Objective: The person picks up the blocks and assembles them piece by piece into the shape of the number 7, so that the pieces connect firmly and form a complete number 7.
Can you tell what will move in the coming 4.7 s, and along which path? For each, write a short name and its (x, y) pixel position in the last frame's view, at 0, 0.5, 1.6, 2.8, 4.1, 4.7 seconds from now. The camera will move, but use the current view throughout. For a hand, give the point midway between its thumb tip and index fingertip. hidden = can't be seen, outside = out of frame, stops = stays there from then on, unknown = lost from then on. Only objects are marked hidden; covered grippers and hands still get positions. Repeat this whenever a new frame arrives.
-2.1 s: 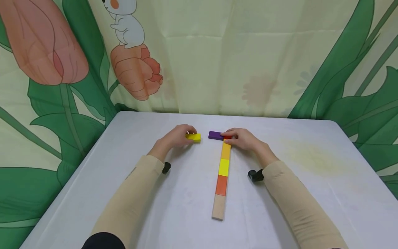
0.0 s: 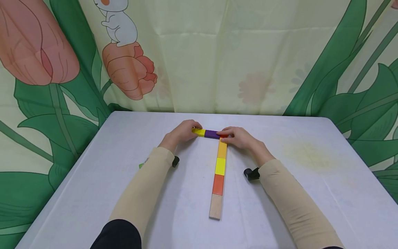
green block: (141, 166) (141, 166) (141, 166) (143, 166) (153, 159) (166, 150)
left hand: (201, 132) (202, 132) (183, 134) (147, 168) (156, 161) (169, 151)

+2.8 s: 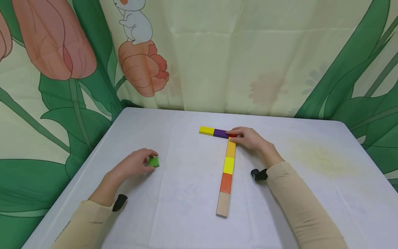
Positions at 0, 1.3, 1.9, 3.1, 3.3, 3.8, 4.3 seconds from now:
green block: (154, 162) (163, 155) (176, 147) (193, 132) (193, 130) stops
left hand: (157, 164) (166, 158) (179, 148) (195, 132) (196, 131) (198, 129) (199, 129)

